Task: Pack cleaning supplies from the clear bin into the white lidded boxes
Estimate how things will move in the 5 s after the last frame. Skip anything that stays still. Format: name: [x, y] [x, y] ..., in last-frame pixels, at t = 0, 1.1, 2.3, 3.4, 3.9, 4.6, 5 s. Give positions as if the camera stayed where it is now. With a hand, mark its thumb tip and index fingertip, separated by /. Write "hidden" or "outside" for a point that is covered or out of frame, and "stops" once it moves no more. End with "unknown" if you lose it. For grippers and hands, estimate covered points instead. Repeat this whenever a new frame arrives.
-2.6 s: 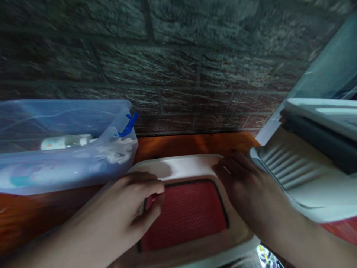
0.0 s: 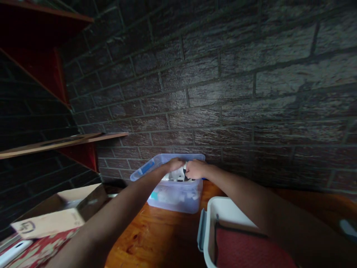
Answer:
white disposable glove: [178, 174] [205, 156] [243, 157] [257, 210] [243, 205] [255, 205] [243, 205]
white disposable glove: hidden hidden [203, 177] [221, 187] [214, 185] [214, 185] [216, 186]
left hand: [187, 163]/[186, 161] [195, 172]/[194, 170] [235, 144]/[230, 146] [233, 166]/[233, 174] [220, 164]/[227, 169] [227, 172]/[226, 158] [232, 168]/[233, 167]
right hand: [186, 175]/[186, 171] [207, 159]/[209, 156] [247, 166]/[244, 147] [253, 168]/[250, 179] [259, 173]/[254, 172] [262, 167]/[261, 165] [252, 184]/[242, 163]

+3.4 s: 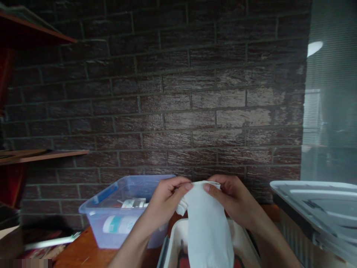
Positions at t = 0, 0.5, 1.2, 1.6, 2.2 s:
white disposable glove: [208, 223] [196, 220] [205, 219] [197, 220] [212, 224]
white disposable glove: [182, 207] [175, 205] [175, 205] [178, 206] [186, 215]
left hand: [193, 186]/[194, 194] [183, 185]/[188, 189] [188, 191]/[188, 179] [191, 188]/[193, 187] [200, 194]/[197, 194]
right hand: [206, 186]/[205, 196] [207, 190]/[206, 190] [210, 185]/[211, 184] [203, 200]/[200, 183] [208, 182]/[207, 188]

